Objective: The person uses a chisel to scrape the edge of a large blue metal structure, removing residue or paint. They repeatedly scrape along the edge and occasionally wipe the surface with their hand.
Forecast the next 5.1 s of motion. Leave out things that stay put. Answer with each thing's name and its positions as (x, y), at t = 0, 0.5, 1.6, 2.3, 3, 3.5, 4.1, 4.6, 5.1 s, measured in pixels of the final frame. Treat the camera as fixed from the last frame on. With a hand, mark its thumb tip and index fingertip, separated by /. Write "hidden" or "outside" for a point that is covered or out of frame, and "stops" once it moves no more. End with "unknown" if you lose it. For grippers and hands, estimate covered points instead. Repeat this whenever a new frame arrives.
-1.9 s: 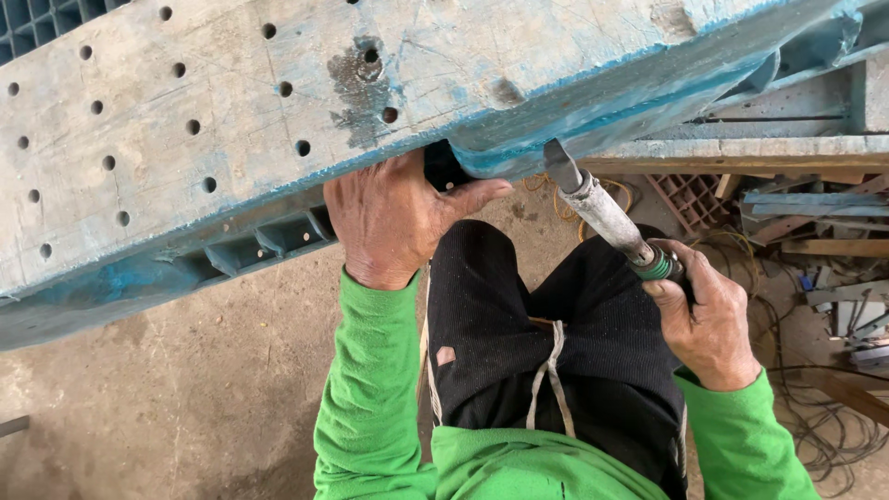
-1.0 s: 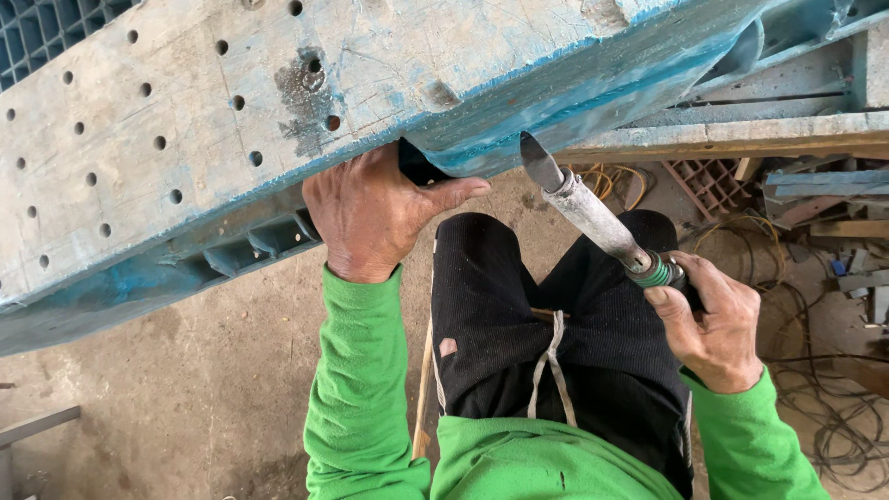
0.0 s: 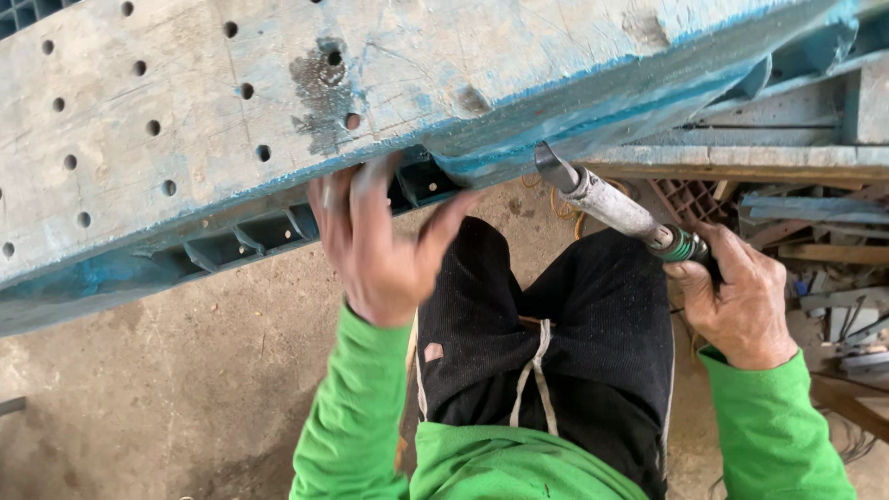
chisel-tipped soldering iron with green and black handle: (628, 217) (623, 265) (635, 246) (664, 243) (675, 242) (682, 241) (672, 236) (655, 242) (645, 239)
left hand: (474, 199)/(396, 160) (643, 362)/(664, 291) (688, 318)/(703, 282) (726, 320)/(734, 290) (739, 319)/(747, 287) (746, 319)/(757, 289) (735, 308)/(744, 278) (717, 312)/(723, 279) (706, 313)/(716, 277)
right hand: (666, 255)/(691, 232) (670, 340)/(672, 302) (721, 332)/(712, 281) (759, 339)/(756, 284) (771, 340)/(769, 286) (776, 341)/(778, 286) (769, 325)/(760, 272) (750, 328)/(748, 276) (742, 326)/(741, 277)

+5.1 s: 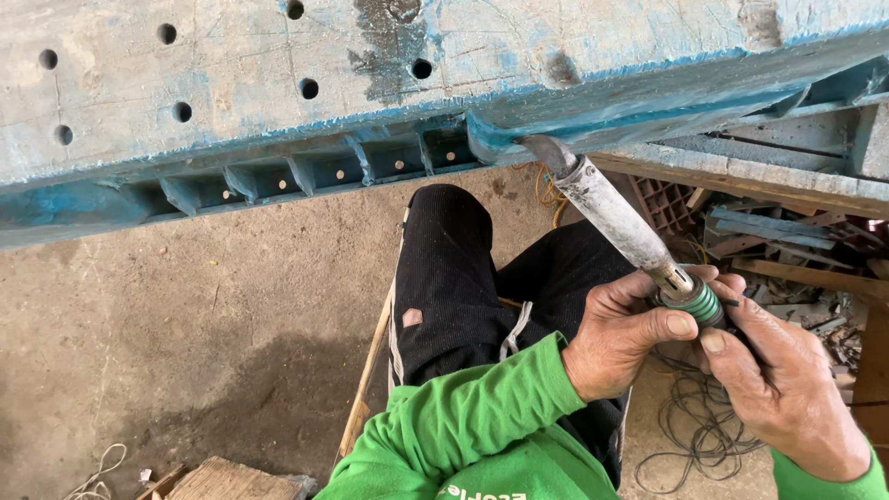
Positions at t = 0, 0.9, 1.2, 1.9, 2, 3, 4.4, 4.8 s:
chisel-tipped soldering iron with green and black handle: (635, 242) (630, 243) (606, 238) (644, 243) (643, 243) (617, 238) (612, 227) (633, 230)
left hand: (688, 322)/(702, 288) (674, 328)/(696, 292) (659, 320)/(673, 291) (693, 324)/(706, 293) (693, 324)/(706, 294) (648, 321)/(666, 284) (644, 307)/(665, 273) (671, 313)/(691, 281)
right hand: (710, 339)/(715, 292) (695, 345)/(690, 306) (679, 337)/(687, 292) (710, 340)/(713, 297) (711, 342)/(712, 300) (653, 330)/(666, 309) (652, 321)/(660, 295) (679, 329)/(691, 300)

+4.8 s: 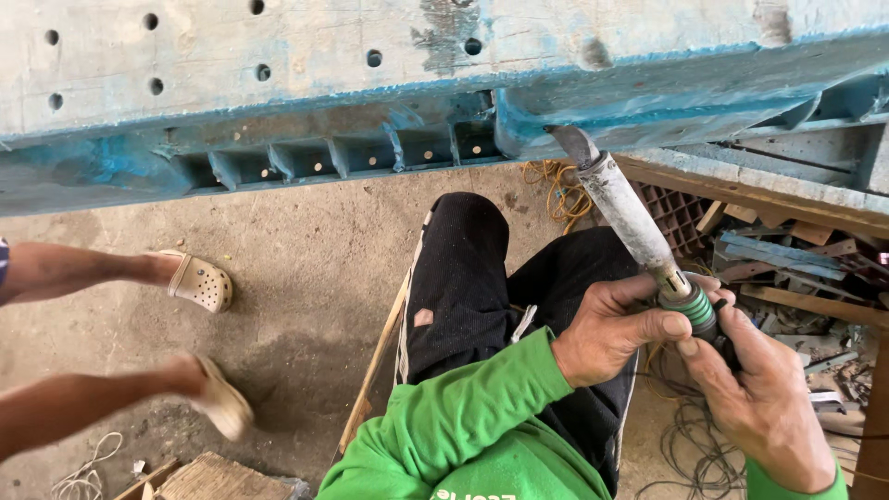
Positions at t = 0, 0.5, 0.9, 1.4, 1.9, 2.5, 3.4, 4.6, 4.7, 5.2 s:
chisel-tipped soldering iron with green and black handle: (645, 243) (661, 246) (686, 249) (647, 248) (622, 246) (621, 252) (619, 247) (655, 255) (655, 254) (667, 257)
left hand: (679, 323)/(700, 294) (693, 325)/(715, 303) (708, 329)/(727, 309) (680, 315)/(696, 289) (659, 312)/(676, 285) (647, 330)/(666, 304) (656, 312)/(673, 292) (685, 321)/(702, 299) (686, 320)/(702, 299) (694, 323)/(712, 303)
right hand: (686, 342)/(699, 315) (701, 346)/(717, 318) (710, 346)/(720, 324) (688, 328)/(692, 305) (667, 327)/(672, 300) (654, 341)/(661, 323) (664, 331)/(667, 305) (692, 337)/(691, 310) (691, 336)/(692, 308) (696, 342)/(701, 325)

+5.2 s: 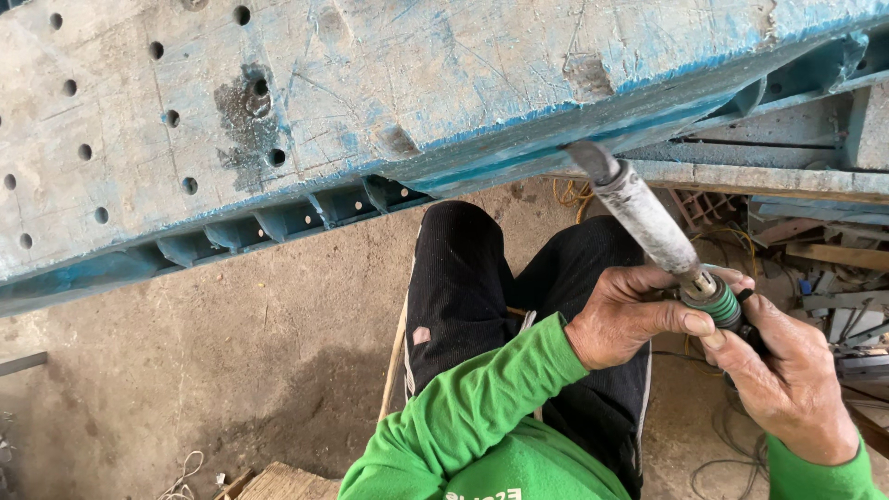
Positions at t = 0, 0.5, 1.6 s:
chisel-tipped soldering iron with green and black handle: (668, 247) (648, 255) (563, 263)
left hand: (697, 323)/(717, 298) (687, 329)/(705, 299) (620, 330)/(632, 301)
right hand: (712, 336)/(720, 315) (699, 344)/(706, 317) (639, 341)/(654, 310)

